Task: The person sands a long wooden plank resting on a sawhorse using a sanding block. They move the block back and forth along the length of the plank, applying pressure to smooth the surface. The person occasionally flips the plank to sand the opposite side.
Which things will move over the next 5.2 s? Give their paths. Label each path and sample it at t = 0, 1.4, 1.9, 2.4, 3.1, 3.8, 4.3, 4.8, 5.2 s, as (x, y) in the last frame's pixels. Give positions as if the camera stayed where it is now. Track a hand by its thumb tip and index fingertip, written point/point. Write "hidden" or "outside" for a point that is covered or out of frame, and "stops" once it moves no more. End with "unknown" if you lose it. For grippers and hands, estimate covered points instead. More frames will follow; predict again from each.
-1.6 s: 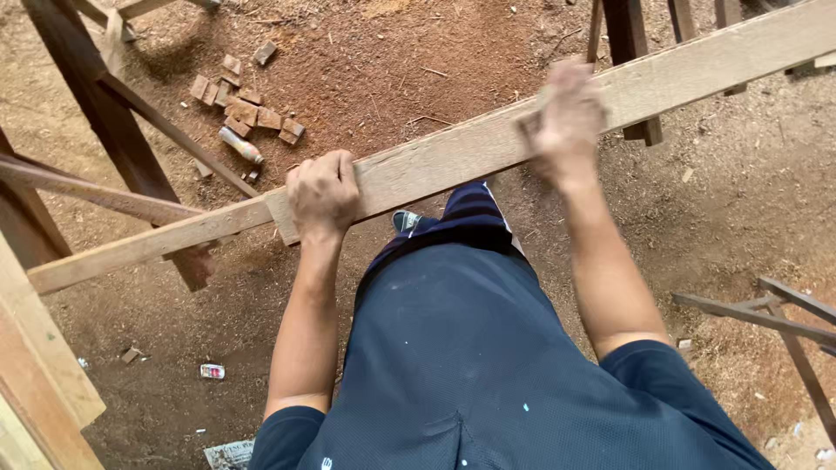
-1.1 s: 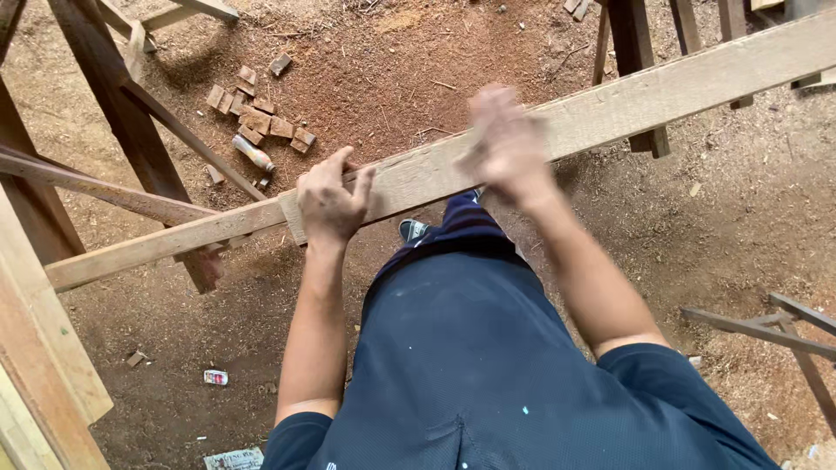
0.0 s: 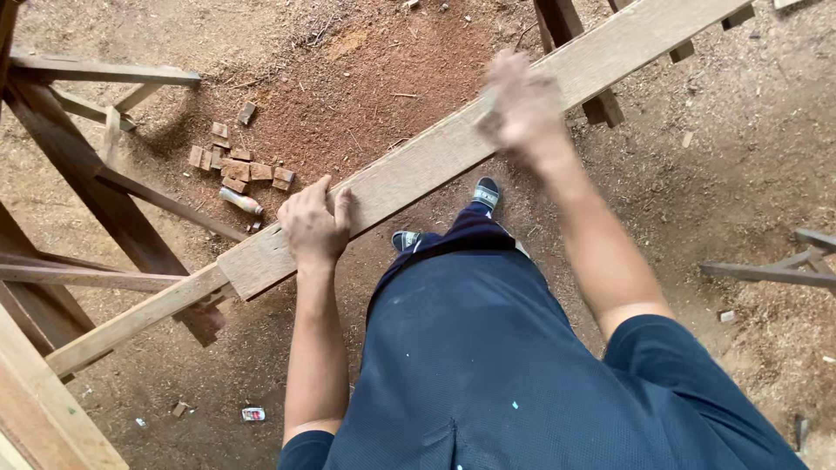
folded grey sandpaper block: (496, 111) (391, 147) (421, 118) (442, 108) (533, 65) (449, 119) (501, 86) (597, 36) (615, 27)
left hand: (344, 188)/(327, 178) (348, 145)/(335, 129) (359, 146)/(342, 130) (344, 143)/(334, 121) (369, 146)/(357, 133) (377, 144)/(369, 127) (416, 127)/(385, 92) (478, 121)/(447, 90) (520, 158)/(483, 70)
right hand: (489, 75)/(483, 82) (391, 180)/(390, 122) (413, 171)/(412, 114) (406, 161)/(408, 86) (459, 123)/(508, 89) (432, 194)/(419, 133) (474, 155)/(460, 95) (540, 110)/(535, 69) (575, 91)/(565, 40)

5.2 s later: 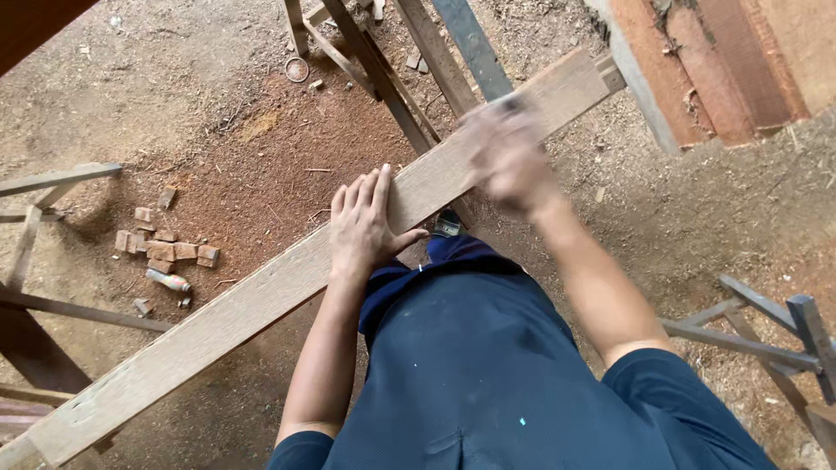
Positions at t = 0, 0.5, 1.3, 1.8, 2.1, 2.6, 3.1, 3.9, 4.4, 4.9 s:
folded grey sandpaper block: (499, 117) (580, 80) (583, 73) (512, 127) (504, 136) (574, 107) (495, 145) (524, 89) (517, 116) (468, 151)
left hand: (431, 239)/(383, 163) (429, 237)/(385, 169) (457, 207)/(429, 139) (463, 208)/(435, 138) (462, 205)/(439, 137) (466, 209)/(438, 140) (454, 199)/(444, 132) (358, 279)/(299, 246) (345, 288)/(280, 235) (343, 281)/(282, 230)
right hand: (468, 180)/(460, 126) (518, 124)/(516, 100) (520, 135)/(533, 83) (481, 209)/(483, 147) (477, 210)/(500, 141) (520, 175)/(530, 112) (476, 231)/(478, 171) (482, 157)/(516, 81) (468, 164)/(498, 108) (417, 200)/(455, 130)

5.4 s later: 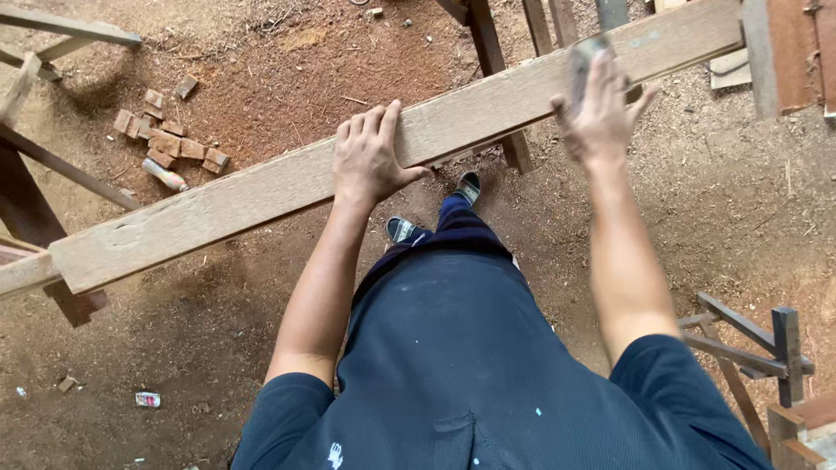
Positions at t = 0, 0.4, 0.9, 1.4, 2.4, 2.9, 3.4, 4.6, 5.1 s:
folded grey sandpaper block: (590, 65) (455, 111) (474, 100) (426, 126) (388, 139) (396, 135) (323, 172) (461, 107) (430, 104)
left hand: (428, 178)/(389, 98) (423, 180)/(386, 100) (419, 182)/(370, 109) (352, 132)/(342, 121) (376, 148)/(361, 109) (433, 164)/(414, 133) (359, 172)/(330, 157) (488, 142)/(476, 113) (456, 124)/(458, 109)
right hand: (543, 100)/(575, 51) (443, 143)/(455, 94) (469, 120)/(467, 85) (412, 170)/(447, 105) (379, 207)/(387, 135) (449, 101)/(466, 82) (470, 67)/(467, 72) (491, 49)/(512, 63) (501, 45)/(521, 59)

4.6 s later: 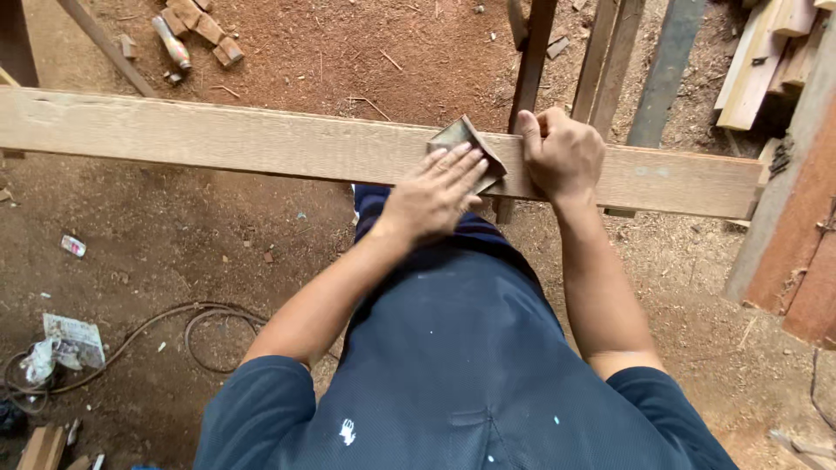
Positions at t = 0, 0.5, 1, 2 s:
folded grey sandpaper block: (466, 153) (439, 134) (329, 137) (229, 141)
left hand: (474, 199)/(478, 164) (454, 166)/(464, 151) (354, 157)/(339, 129) (251, 154)/(250, 148)
right hand: (522, 111)/(538, 132) (535, 111)/(549, 133) (539, 113)/(553, 125) (533, 123)/(549, 108)

